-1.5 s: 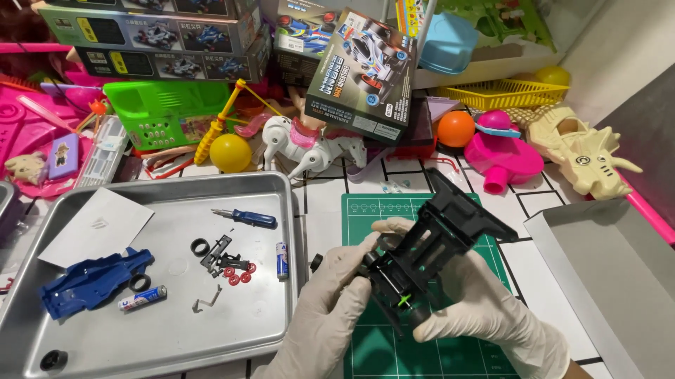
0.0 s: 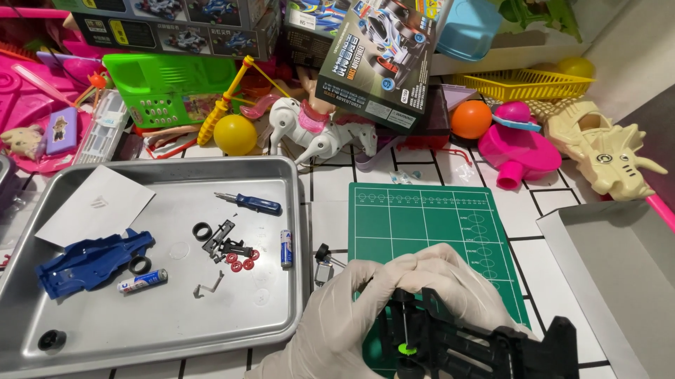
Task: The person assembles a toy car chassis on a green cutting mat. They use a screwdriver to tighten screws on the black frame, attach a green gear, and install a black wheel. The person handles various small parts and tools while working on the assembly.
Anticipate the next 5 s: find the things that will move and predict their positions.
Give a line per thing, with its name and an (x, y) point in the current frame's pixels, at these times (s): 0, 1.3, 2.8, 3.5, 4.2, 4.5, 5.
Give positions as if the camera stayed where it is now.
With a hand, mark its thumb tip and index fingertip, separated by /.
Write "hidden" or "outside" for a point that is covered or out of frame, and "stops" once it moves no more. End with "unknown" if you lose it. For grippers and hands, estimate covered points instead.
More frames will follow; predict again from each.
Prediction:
black toy car chassis: (475, 345) (462, 270) (410, 216) (409, 225) (401, 216) (402, 216) (400, 209)
left hand: (429, 376)/(414, 256) (364, 283)/(372, 250) (362, 266)/(363, 239) (358, 265)/(361, 250) (356, 262)/(363, 242) (355, 264)/(360, 242) (365, 265)/(356, 216)
right hand: (405, 305)/(396, 286) (418, 316)/(404, 279) (419, 273)/(417, 243) (419, 283)/(424, 251) (422, 275)/(424, 251) (423, 276)/(425, 253) (425, 263)/(417, 240)

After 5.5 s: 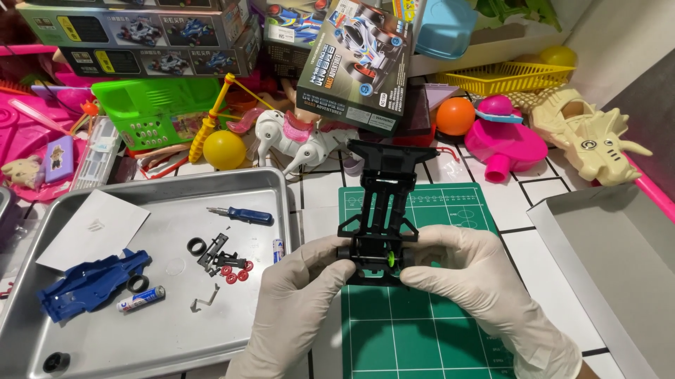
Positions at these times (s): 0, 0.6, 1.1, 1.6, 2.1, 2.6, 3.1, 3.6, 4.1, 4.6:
left hand: (349, 265)/(351, 248) (348, 267)/(352, 248) (350, 265)/(354, 244) (366, 279)/(355, 247) (354, 272)/(303, 301) (344, 265)/(342, 253) (350, 267)/(346, 250) (344, 267)/(342, 252) (333, 258)/(347, 240) (359, 269)/(355, 234)
right hand: (404, 275)/(396, 243) (405, 282)/(409, 257) (407, 279)/(411, 252) (405, 283)/(406, 250) (410, 288)/(410, 244) (404, 285)/(407, 251) (409, 281)/(415, 253) (406, 288)/(407, 255) (410, 280)/(411, 246) (415, 277)/(414, 244)

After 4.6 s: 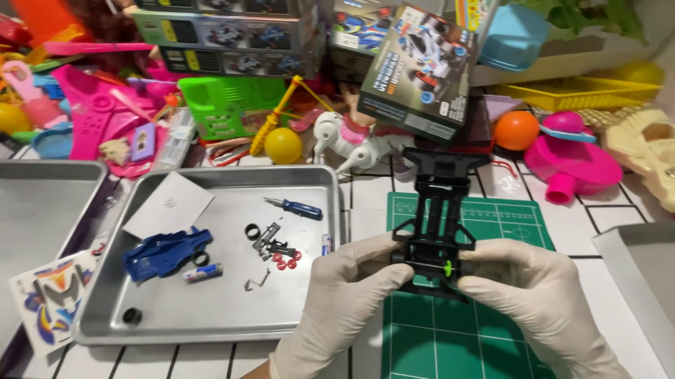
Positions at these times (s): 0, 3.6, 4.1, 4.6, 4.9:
black toy car chassis: (438, 222) (408, 229) (424, 222) (438, 216) (430, 220)
left hand: (409, 271)/(406, 237) (400, 259)/(406, 242) (396, 281)/(406, 254) (393, 258)/(383, 267) (400, 247)/(389, 260)

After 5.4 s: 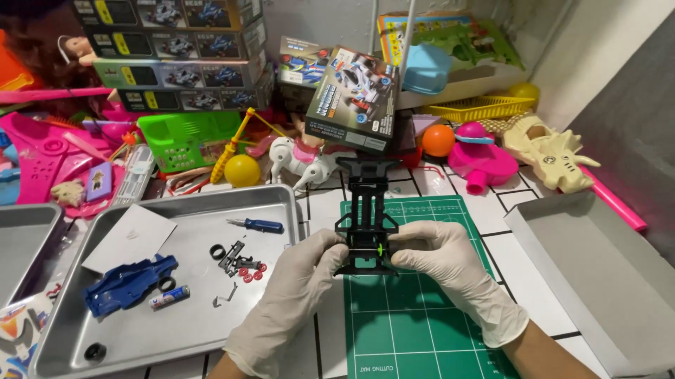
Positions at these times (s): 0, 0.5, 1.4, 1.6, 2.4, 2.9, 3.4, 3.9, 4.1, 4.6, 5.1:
black toy car chassis: (367, 215) (367, 210) (365, 209) (367, 211) (368, 213) (370, 213) (376, 212) (397, 193) (402, 181) (397, 189) (389, 194)
black rubber tire: (217, 252) (217, 252) (217, 252) (217, 252) (217, 252) (217, 252) (217, 252) (217, 252) (217, 251) (218, 251) (341, 226)
left hand: (342, 247)/(342, 257) (367, 267)/(360, 237) (358, 262)/(346, 231) (344, 247)/(346, 235) (344, 247)/(347, 239) (347, 250)/(347, 232) (346, 251)/(346, 231) (337, 247)/(329, 215) (261, 230)/(265, 215) (212, 262)/(233, 241) (345, 238)/(349, 212)
right hand: (392, 261)/(390, 236) (394, 262)/(393, 230) (390, 259)/(389, 232) (389, 261)/(389, 234) (382, 258)/(385, 239) (386, 255)/(389, 237) (394, 254)/(397, 238) (409, 233)/(410, 218) (416, 223)/(417, 207) (414, 227)/(414, 210) (405, 229)/(403, 215)

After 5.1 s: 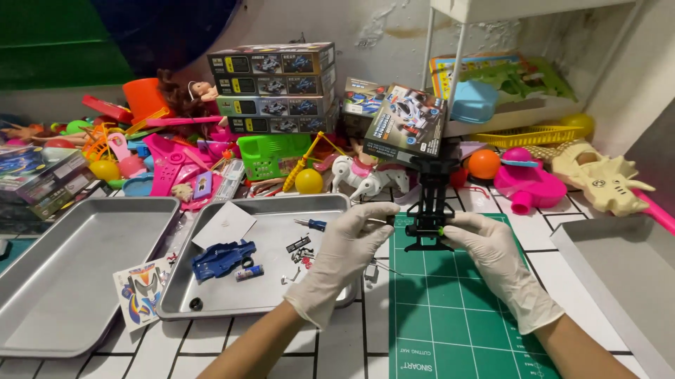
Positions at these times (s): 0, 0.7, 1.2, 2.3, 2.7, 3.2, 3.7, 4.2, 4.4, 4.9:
black toy car chassis: (431, 202) (429, 211) (424, 211) (424, 218) (422, 223) (419, 226) stops
black rubber tire: (389, 220) (390, 238) (396, 239) (393, 247) (393, 253) (393, 255) (393, 259) (392, 258) stops
left hand: (392, 230)/(396, 208) (383, 241)/(393, 223) (392, 248)/(393, 228) (384, 240)/(398, 236) (387, 248)/(393, 243) (391, 251)/(393, 246) (391, 255)/(393, 250) (387, 253)/(390, 253) (390, 253)/(392, 251) (386, 245)/(392, 245)
right hand: (445, 232)/(444, 221) (442, 249)/(441, 219) (441, 247)/(443, 224) (449, 254)/(442, 242) (456, 258)/(449, 246) (453, 258)/(448, 247) (453, 262)/(446, 251) (450, 262)/(444, 252) (452, 260)/(445, 249) (444, 257)/(444, 244)

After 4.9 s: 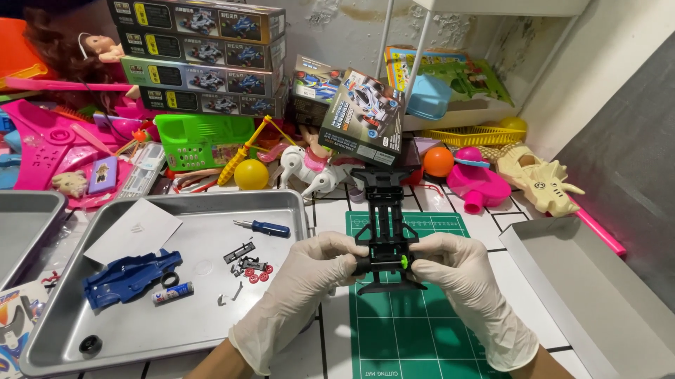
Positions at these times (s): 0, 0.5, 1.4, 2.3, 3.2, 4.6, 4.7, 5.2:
black toy car chassis: (386, 230) (382, 232) (380, 236) (384, 234) (383, 235) (385, 223) (384, 224) (395, 211)
black rubber tire: (362, 265) (365, 270) (372, 272) (371, 275) (371, 273) (347, 244) (347, 245) (364, 243)
left hand: (357, 256)/(360, 254) (359, 270)/(363, 258) (369, 274)/(367, 264) (366, 280)/(365, 266) (369, 278)/(357, 273) (355, 251)/(358, 257) (355, 251)/(355, 237) (344, 238)/(364, 235)
right hand: (413, 264)/(412, 248) (412, 266)/(410, 245) (412, 262)/(408, 243) (403, 269)/(407, 253) (400, 270)/(404, 252) (386, 286)/(402, 261) (384, 287)/(401, 262) (413, 262)/(418, 234)

